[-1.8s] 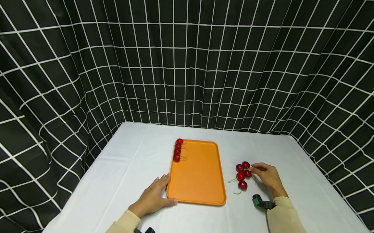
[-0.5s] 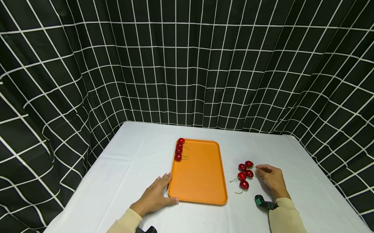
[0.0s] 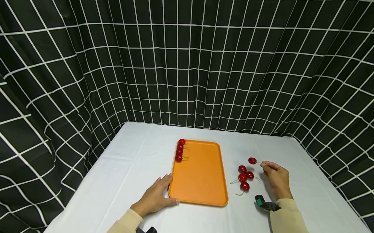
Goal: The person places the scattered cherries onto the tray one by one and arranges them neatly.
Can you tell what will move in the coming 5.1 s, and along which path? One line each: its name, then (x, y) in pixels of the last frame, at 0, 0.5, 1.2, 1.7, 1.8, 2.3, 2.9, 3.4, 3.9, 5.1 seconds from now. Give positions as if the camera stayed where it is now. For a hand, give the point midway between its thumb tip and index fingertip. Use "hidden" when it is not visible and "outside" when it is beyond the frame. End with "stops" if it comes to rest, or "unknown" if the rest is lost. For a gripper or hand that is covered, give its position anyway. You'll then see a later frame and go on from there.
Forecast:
red cherry with stem: (252, 161) (241, 149) (200, 149) (185, 157) (183, 158) (179, 164) stops
right hand: (265, 163) (254, 152) (214, 149) (198, 156) (196, 157) (190, 161) (190, 164) (189, 162) (189, 164) (203, 157)

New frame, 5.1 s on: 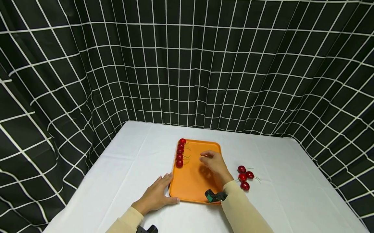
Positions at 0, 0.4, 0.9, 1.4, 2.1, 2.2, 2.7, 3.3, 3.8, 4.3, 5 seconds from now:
red cherry with stem: (250, 175) (250, 175) (250, 175) (250, 175) (250, 175) (250, 175) (251, 173) (241, 161) (213, 153) (189, 159) (178, 170)
right hand: (204, 157) (230, 147) (266, 153) (268, 166) (262, 178) (261, 179) (260, 179) (250, 165) (223, 157) (198, 162) (188, 173)

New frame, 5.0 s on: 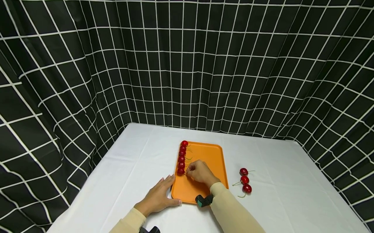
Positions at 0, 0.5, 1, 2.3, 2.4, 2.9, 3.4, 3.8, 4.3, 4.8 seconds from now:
right hand: (190, 174) (189, 174) (189, 174) (190, 173) (192, 171) (219, 148) (255, 149) (256, 163) (254, 170) (255, 168)

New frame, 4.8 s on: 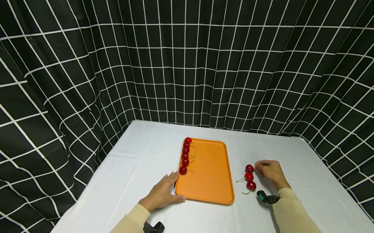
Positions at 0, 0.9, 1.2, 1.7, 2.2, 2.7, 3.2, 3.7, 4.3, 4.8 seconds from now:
red cherry with stem: (250, 169) (213, 162) (199, 168) (187, 176) (182, 178) stops
right hand: (260, 165) (224, 159) (210, 163) (198, 172) (194, 175) (194, 175) (194, 174) (213, 169) (261, 168) (261, 181)

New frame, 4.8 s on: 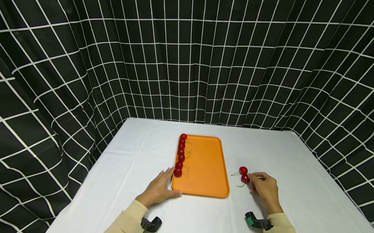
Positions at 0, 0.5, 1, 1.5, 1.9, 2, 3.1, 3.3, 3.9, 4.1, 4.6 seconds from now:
red cherry with stem: (245, 179) (243, 178) (240, 178) (238, 176) (230, 171) (225, 170) (179, 180) stops
right hand: (254, 175) (248, 176) (246, 176) (247, 177) (238, 172) (234, 171) (188, 178) (187, 178) (186, 178) (186, 178) (189, 176)

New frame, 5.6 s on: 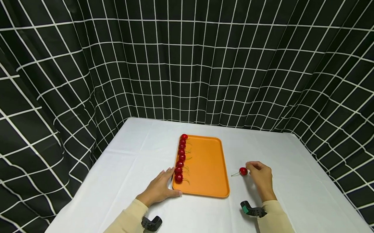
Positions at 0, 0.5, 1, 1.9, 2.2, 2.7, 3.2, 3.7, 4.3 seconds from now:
bright red cherry with stem: (243, 172) (243, 171) (239, 168) (233, 171) (233, 168) (222, 166) (196, 170) (182, 181) (179, 186)
right hand: (250, 163) (251, 170) (245, 166) (242, 171) (243, 169) (231, 167) (206, 172) (192, 181) (188, 186)

